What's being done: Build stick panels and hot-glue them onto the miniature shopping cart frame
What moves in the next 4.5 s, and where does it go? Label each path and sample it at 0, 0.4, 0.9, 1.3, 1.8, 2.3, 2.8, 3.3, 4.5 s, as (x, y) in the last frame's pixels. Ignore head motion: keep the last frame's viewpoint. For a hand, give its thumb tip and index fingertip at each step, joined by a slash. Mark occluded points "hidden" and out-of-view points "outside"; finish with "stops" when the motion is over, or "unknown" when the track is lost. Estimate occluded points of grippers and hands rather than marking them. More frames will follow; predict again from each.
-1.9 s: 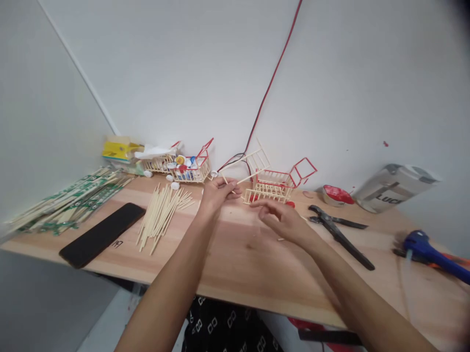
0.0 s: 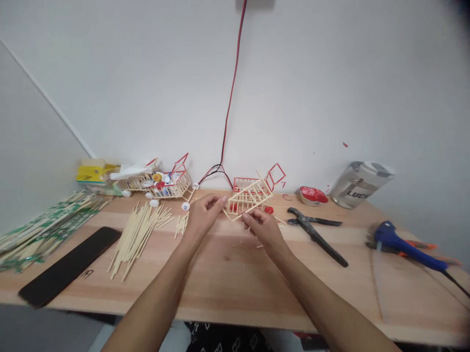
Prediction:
ladder-like wooden stick panel: (248, 198) (243, 203) (229, 201) (240, 206) (240, 207) (235, 203) (235, 205) (237, 205) (217, 193)
short wooden stick: hidden (233, 226) hidden hidden hidden (273, 195) (228, 203) (230, 205) (236, 231)
left hand: (227, 198)/(228, 204) (230, 205)/(230, 207) (220, 197)/(220, 200) (230, 205)/(230, 208) (230, 205)/(229, 207) (226, 203)/(225, 207) (230, 204)/(228, 209) (232, 205)/(231, 209) (213, 194)/(211, 195)
right hand: (243, 214)/(244, 221) (237, 221)/(238, 227) (250, 209)/(251, 220) (236, 220)/(232, 226) (237, 225)/(239, 233) (278, 197)/(276, 197) (239, 205)/(241, 210) (239, 206)/(241, 210) (244, 230)/(243, 236)

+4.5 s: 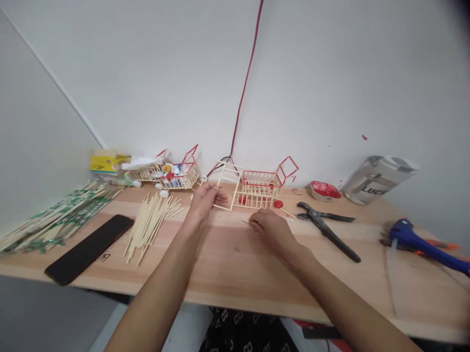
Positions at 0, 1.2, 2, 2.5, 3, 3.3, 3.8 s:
ladder-like wooden stick panel: (228, 185) (258, 193) (284, 177) (260, 191) (257, 195) (240, 211) (239, 213)
short wooden stick: (247, 223) hidden (245, 245) stops
left hand: (224, 186)/(221, 187) (244, 193)/(248, 195) (248, 223)/(248, 227) (238, 223)/(238, 220) (233, 232)/(234, 236) (223, 229)/(226, 234) (215, 235)/(217, 241)
right hand: (253, 222)/(252, 228) (257, 215)/(259, 221) (279, 202)/(276, 207) (261, 216)/(258, 220) (259, 220)/(257, 223) (245, 234)/(245, 238) (244, 237)/(245, 242)

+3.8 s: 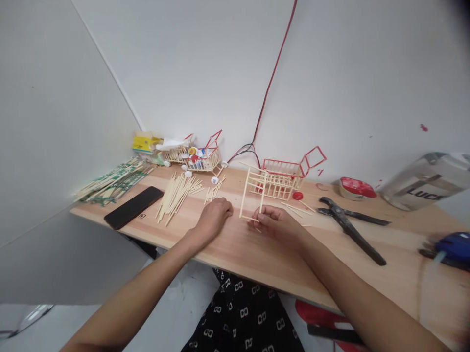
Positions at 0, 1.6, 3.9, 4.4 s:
ladder-like wooden stick panel: (254, 195) (255, 194) (271, 186) (265, 182)
short wooden stick: (253, 231) (253, 231) (253, 231) (254, 215)
left hand: (230, 213)/(231, 218) (167, 275)/(169, 267) (262, 182)/(261, 186) (257, 179)/(256, 184)

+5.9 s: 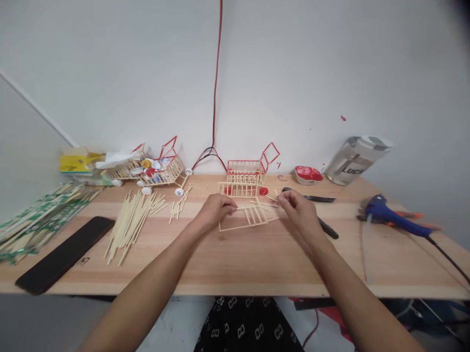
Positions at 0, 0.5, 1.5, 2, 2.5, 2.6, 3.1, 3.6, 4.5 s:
short wooden stick: (273, 199) (272, 198) (272, 198) (266, 204) (233, 187) (235, 189) (237, 192) (225, 192) (215, 190)
blue hot glue gun: (391, 216) (391, 216) (391, 216) (391, 216) (383, 210) (388, 214) (401, 206) (343, 168) (253, 190)
left hand: (233, 209)/(236, 213) (234, 207)/(237, 212) (235, 206)/(238, 209) (264, 203)/(261, 199) (238, 183)/(234, 183) (238, 186)/(235, 183) (242, 192)/(243, 191) (229, 195)/(227, 193) (218, 192)/(218, 192)
right hand: (279, 197)/(280, 202) (279, 199)/(279, 204) (279, 199)/(279, 204) (267, 202)/(269, 213) (361, 209)/(365, 197) (386, 221)/(395, 207) (396, 215)/(402, 212) (330, 183)/(319, 184) (251, 198)/(252, 211)

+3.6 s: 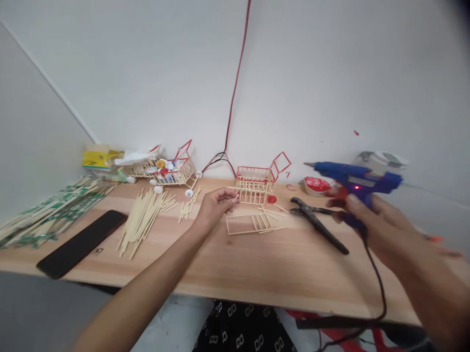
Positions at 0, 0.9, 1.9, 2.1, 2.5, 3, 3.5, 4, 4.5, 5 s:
short wooden stick: (236, 197) (227, 194) stops
blue hot glue gun: (357, 182) (263, 197) stops
left hand: (240, 200)/(237, 198) (229, 196)/(228, 196) stops
right hand: (343, 196)/(331, 197) (261, 204)/(261, 217) (260, 206)/(264, 220) stops

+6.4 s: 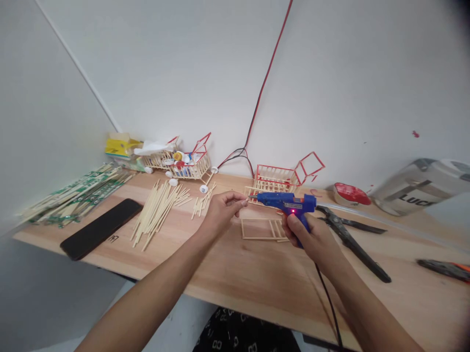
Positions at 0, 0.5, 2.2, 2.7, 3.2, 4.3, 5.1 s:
short wooden stick: (248, 198) (249, 198) (245, 199) (251, 201) (257, 202) (302, 200) (369, 191)
blue hot glue gun: (291, 204) (293, 204) outside hidden hidden hidden hidden
left hand: (251, 201)/(248, 202) (250, 200)/(248, 200) (251, 204)/(245, 200) (255, 207)/(249, 204) (262, 209)/(255, 208) (292, 233)/(290, 224) (173, 201)/(172, 192)
right hand: (286, 214)/(288, 232) (290, 214)/(289, 231) outside outside unknown

